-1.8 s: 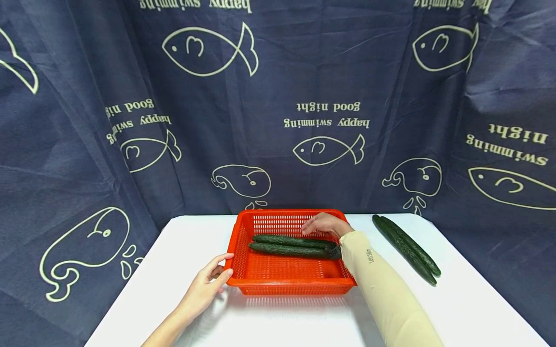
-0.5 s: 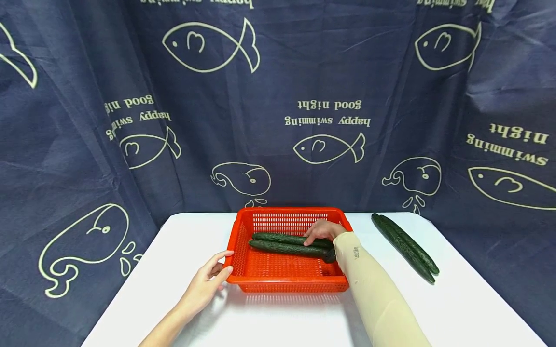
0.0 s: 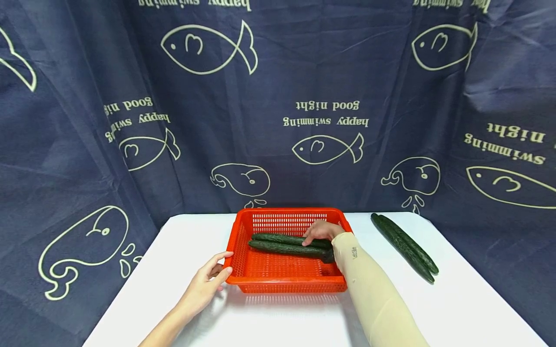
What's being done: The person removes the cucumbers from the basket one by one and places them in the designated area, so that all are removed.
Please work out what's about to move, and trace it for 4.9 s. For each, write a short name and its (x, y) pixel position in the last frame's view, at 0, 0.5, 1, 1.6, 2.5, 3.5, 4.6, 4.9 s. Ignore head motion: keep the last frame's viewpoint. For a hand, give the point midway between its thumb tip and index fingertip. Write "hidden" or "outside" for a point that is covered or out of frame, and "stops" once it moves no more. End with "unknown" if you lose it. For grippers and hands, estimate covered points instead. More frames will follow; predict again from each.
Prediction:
dark green cucumber: (294, 240) (293, 240) (293, 239) (294, 233) (301, 212) (329, 199) (364, 206) (371, 213)
right hand: (304, 243) (305, 244) (306, 242) (310, 232) (313, 216) (335, 205) (370, 214) (378, 222)

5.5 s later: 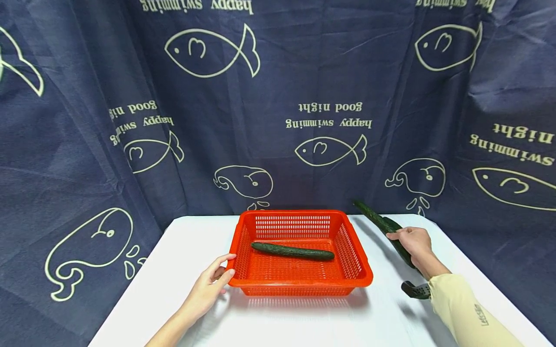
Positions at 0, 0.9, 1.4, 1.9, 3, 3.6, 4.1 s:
dark green cucumber: (385, 227) (391, 241) (390, 245) (391, 247) stops
right hand: (393, 240) (399, 254) (399, 256) (399, 259) (370, 220) (340, 214) (322, 221)

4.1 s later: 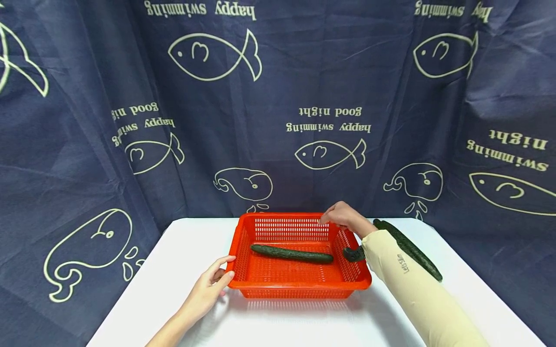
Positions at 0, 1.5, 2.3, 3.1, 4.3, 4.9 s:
dark green cucumber: (292, 254) (292, 254) (292, 255) (294, 254) (301, 233) (313, 218)
right hand: (321, 224) (304, 249) (304, 259) (309, 257) (319, 233) (326, 223)

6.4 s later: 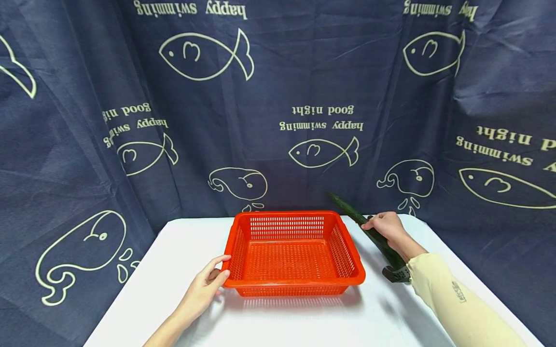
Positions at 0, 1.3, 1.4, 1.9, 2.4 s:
dark green cucumber: (362, 223) (371, 249) stops
right hand: (367, 230) (376, 259) (377, 260) (378, 264) (371, 233)

